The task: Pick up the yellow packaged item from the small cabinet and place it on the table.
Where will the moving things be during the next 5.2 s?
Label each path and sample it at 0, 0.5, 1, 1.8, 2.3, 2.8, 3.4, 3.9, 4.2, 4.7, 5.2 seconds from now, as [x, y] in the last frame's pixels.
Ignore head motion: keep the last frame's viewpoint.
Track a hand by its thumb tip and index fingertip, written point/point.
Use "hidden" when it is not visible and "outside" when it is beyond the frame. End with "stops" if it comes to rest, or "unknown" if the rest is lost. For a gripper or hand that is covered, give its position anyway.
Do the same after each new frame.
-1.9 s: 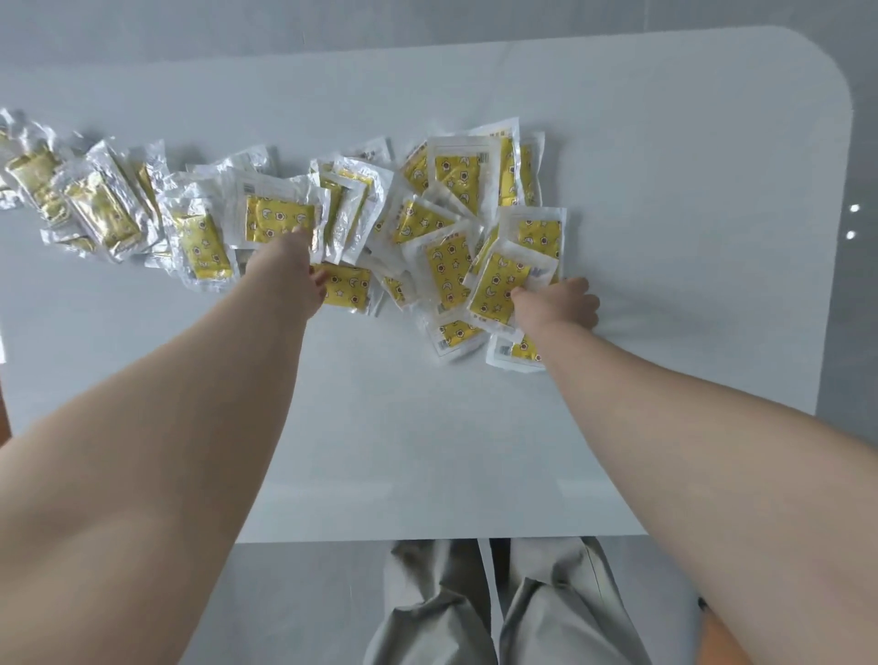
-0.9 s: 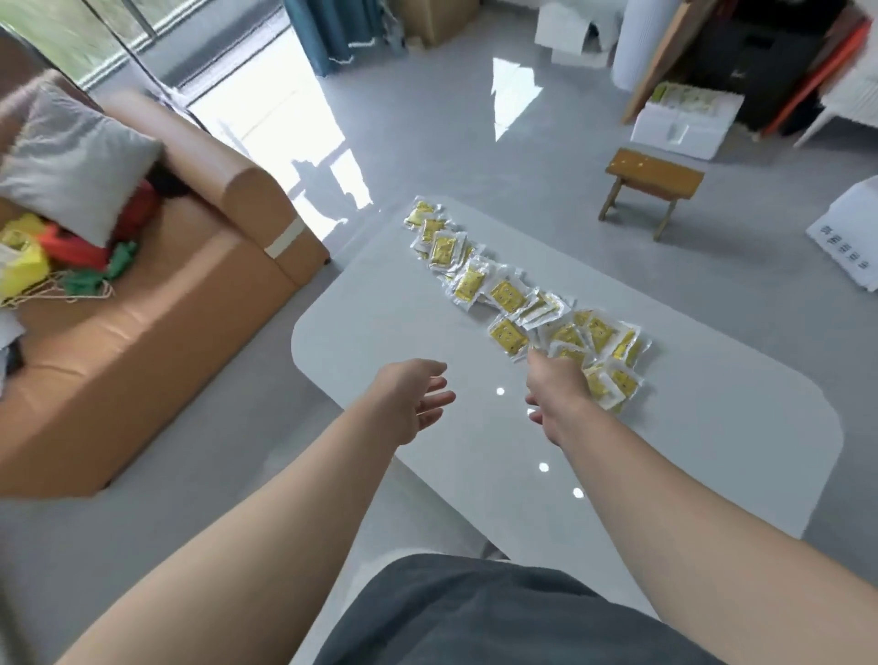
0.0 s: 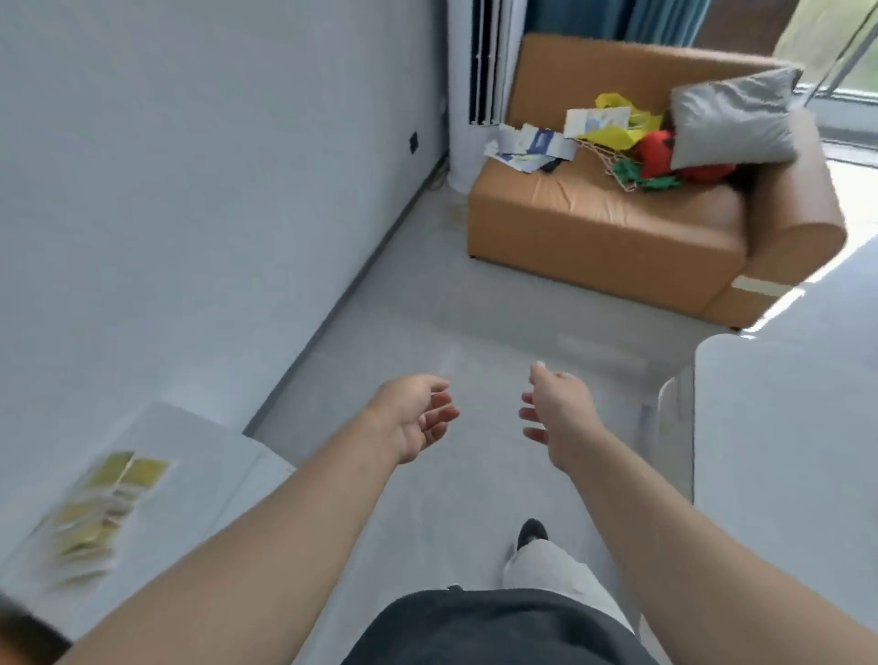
bunch of yellow packets: [82, 546] [82, 546] [82, 546] [82, 546] [75, 548] [68, 551] outside outside outside [195, 334] [515, 440]
bunch of yellow packets: [140, 473] [140, 473] [140, 473] [140, 473] [151, 475] [161, 476] [131, 461] [135, 379] [190, 327] [374, 356] [681, 539]
left hand: [445, 389]/[446, 393] [169, 473]/[169, 473] [22, 512]/[25, 512] [44, 545]/[44, 563] [59, 534]/[63, 557] [53, 530]/[54, 550] outside outside outside [176, 318]/[188, 318] [511, 424]/[517, 427]
right hand: [541, 366]/[527, 386] [248, 398]/[250, 416] [131, 415]/[138, 430] unknown

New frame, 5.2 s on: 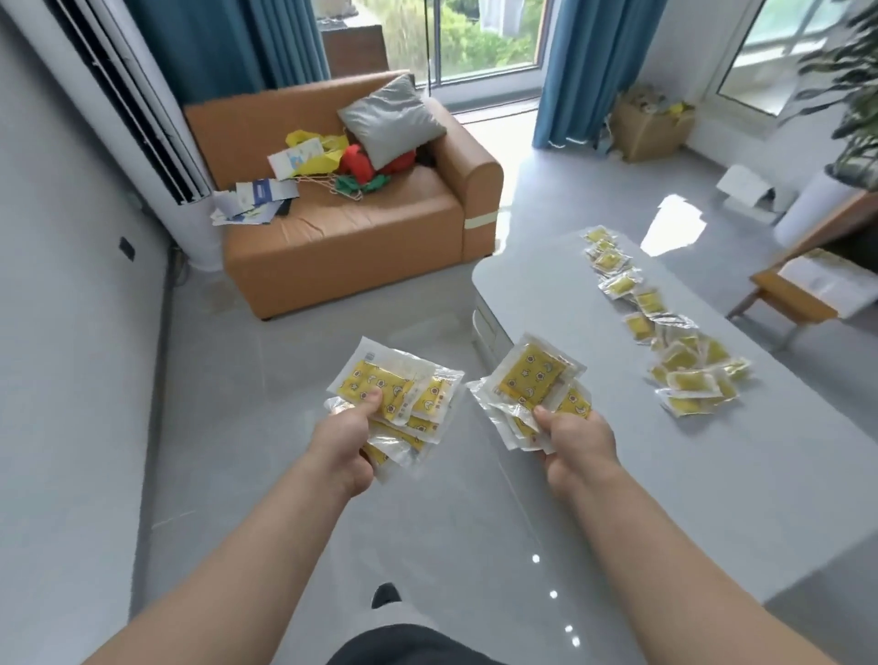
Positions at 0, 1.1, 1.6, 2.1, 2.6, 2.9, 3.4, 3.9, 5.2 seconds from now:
bunch of yellow packets: [395, 403] [732, 371] [717, 409] [708, 415] [705, 407] stops
bunch of yellow packets: [532, 388] [837, 468] [777, 453] [713, 425] [746, 411] [742, 399] stops
left hand: [384, 391]/[390, 392] [761, 344]/[738, 357] [745, 391]/[713, 406] [732, 398]/[699, 400] [756, 394]/[739, 394] [743, 397]/[726, 401] [483, 567]/[481, 569] outside outside
right hand: [530, 417]/[541, 400] [867, 430]/outside [834, 435]/[839, 428] [774, 408]/[778, 409] [799, 393]/[805, 411] [782, 382]/[782, 414] [546, 494]/[552, 528] outside outside

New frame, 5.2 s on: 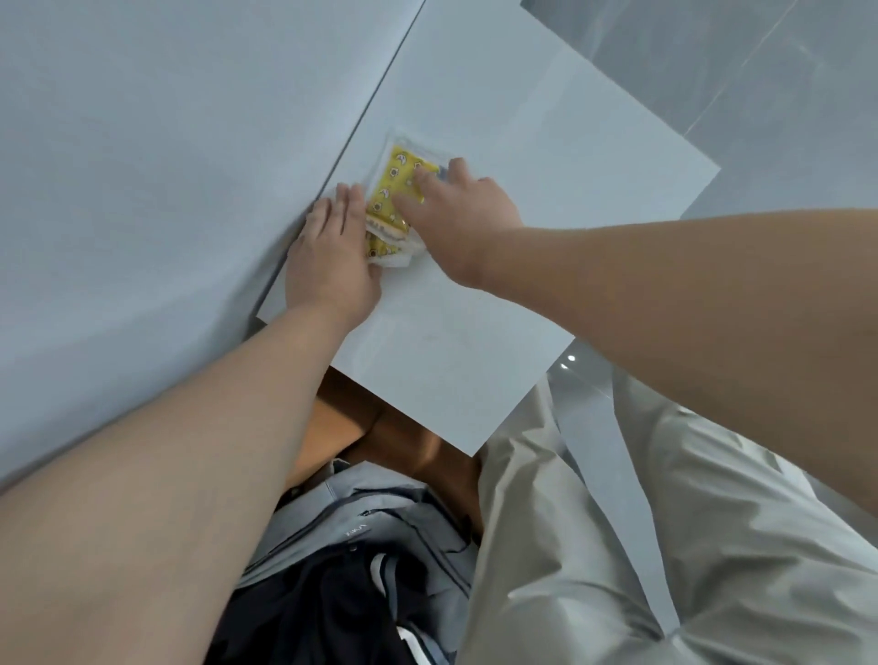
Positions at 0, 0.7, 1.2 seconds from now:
thin stack of yellow packets: [377, 240] [568, 262] hidden
thin stack of yellow packets: [403, 185] [698, 218] outside
left hand: [373, 260]/[350, 185] [548, 266]/[551, 227] unknown
right hand: [453, 236]/[406, 191] [827, 273]/[768, 216] outside

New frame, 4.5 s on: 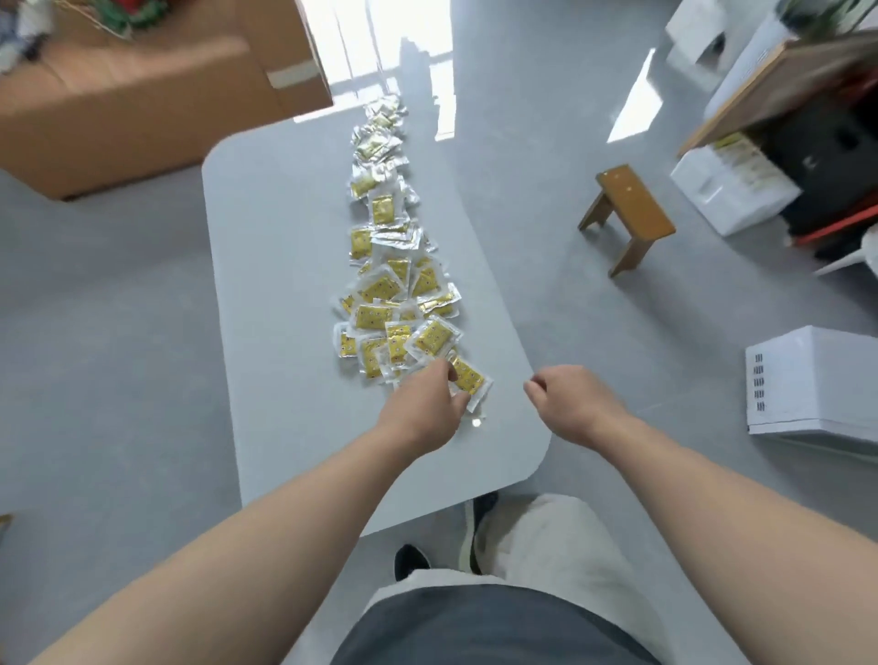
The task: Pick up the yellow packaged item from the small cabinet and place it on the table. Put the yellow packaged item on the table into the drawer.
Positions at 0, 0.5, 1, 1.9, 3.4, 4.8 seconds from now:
white drawer: hidden hidden hidden [487, 47] [490, 241] [529, 222]
left hand: [465, 389]/[452, 377] [595, 293]/[583, 293] [591, 202]/[587, 207] [481, 76]/[481, 81] [495, 245]/[495, 249] [511, 229]/[523, 243]
right hand: [529, 381]/[541, 405] [691, 237]/[687, 260] [672, 127]/[673, 151] [476, 23]/[488, 34] [497, 225]/[492, 242] [500, 193]/[509, 191]

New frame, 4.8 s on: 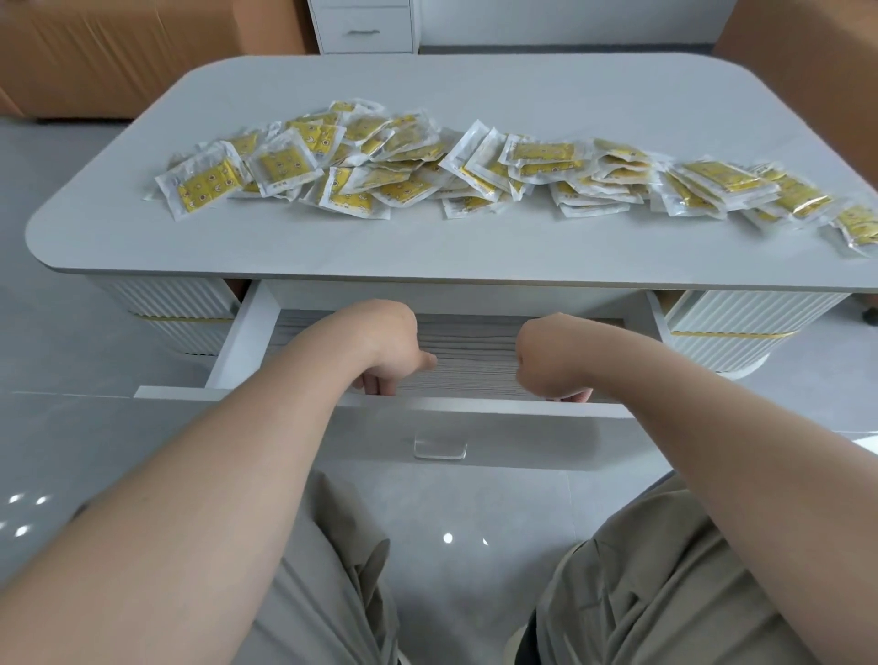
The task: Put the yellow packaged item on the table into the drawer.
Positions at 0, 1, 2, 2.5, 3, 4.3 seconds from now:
white drawer: [439, 409] [435, 428] stops
yellow packet: [857, 226] [857, 226] [854, 241] [807, 255] [752, 272] [616, 421]
yellow packet: [723, 178] [723, 178] [728, 179] [684, 254] [629, 252] [536, 378]
left hand: [433, 356]/[396, 383] [582, 278]/[575, 284] [755, 242]/[743, 195] [710, 252]/[686, 257] [650, 263]/[616, 219] [535, 386]/[534, 376]
right hand: [545, 364]/[550, 390] [668, 247]/[661, 243] [856, 258]/outside unknown

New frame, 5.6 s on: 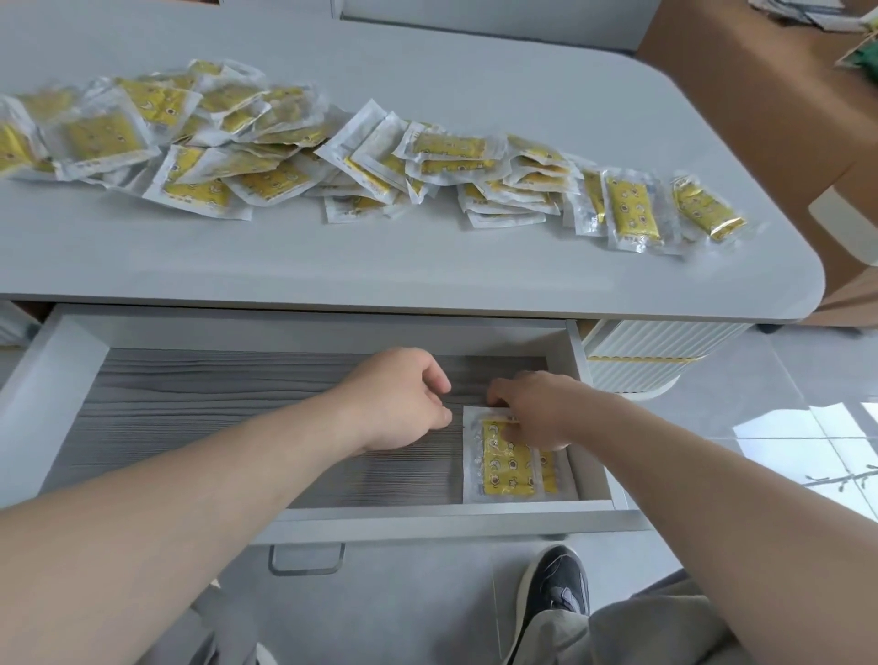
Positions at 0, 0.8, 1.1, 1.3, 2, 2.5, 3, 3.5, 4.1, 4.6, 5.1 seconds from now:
yellow packet: [632, 210] [632, 210] [632, 210] [630, 203] [540, 263] [507, 281] [516, 297] [511, 296] [472, 462] [469, 458] [472, 453]
yellow packet: [449, 145] [449, 145] [449, 145] [464, 147] [421, 271] [404, 284] [399, 291] [391, 302] [377, 427] [398, 447] [419, 454]
left hand: [450, 413]/[448, 391] [458, 323]/[464, 317] [479, 219]/[482, 200] [484, 196]/[461, 137] [416, 274]/[399, 285] [403, 290]/[393, 257] [403, 296]/[385, 230] [395, 306]/[394, 253] [378, 409]/[382, 394] [394, 428]/[402, 415] [416, 434]/[418, 410]
right hand: [503, 430]/[492, 401] [512, 349]/[493, 364] [595, 241]/[582, 232] [579, 248]/[622, 217] [562, 293]/[551, 278] [531, 297]/[518, 291] [497, 296]/[520, 235] [481, 307]/[517, 261] [481, 445]/[470, 423] [486, 461]/[480, 395] [524, 422]/[496, 415]

